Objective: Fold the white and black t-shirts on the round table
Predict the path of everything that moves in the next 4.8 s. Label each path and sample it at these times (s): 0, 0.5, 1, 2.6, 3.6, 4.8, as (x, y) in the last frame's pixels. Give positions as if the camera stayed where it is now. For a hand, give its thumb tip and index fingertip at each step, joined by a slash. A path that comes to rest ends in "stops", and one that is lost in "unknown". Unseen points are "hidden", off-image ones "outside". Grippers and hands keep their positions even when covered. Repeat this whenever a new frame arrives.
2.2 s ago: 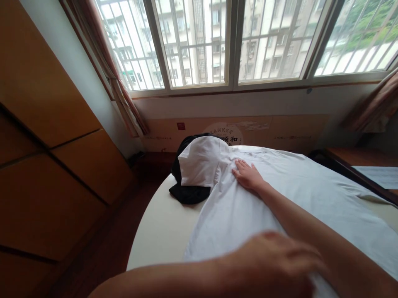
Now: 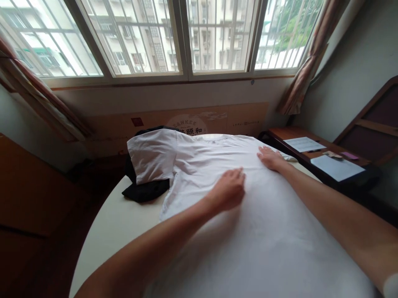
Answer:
white t-shirt: (246, 219) (238, 214) (238, 208) (242, 219) (231, 217) (233, 202)
right hand: (258, 152)/(259, 147) (258, 152)/(260, 147) (258, 153)/(260, 148) outside (230, 157)/(231, 151) (262, 148)/(264, 147)

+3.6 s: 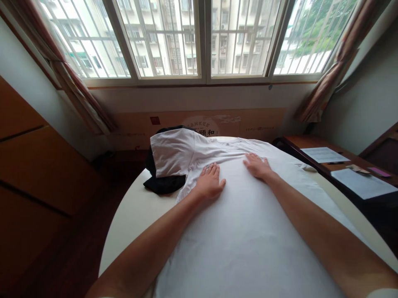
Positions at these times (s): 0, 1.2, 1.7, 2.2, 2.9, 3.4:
white t-shirt: (243, 219) (245, 205) (246, 206) (248, 207) (244, 206) (244, 203)
left hand: (224, 180)/(218, 167) (216, 148)/(205, 143) stops
right hand: (245, 160)/(246, 154) (279, 154)/(281, 154) unknown

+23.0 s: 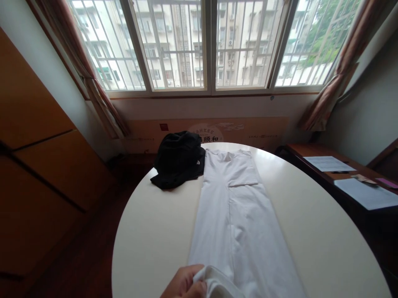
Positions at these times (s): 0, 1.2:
white t-shirt: (236, 219) (234, 185)

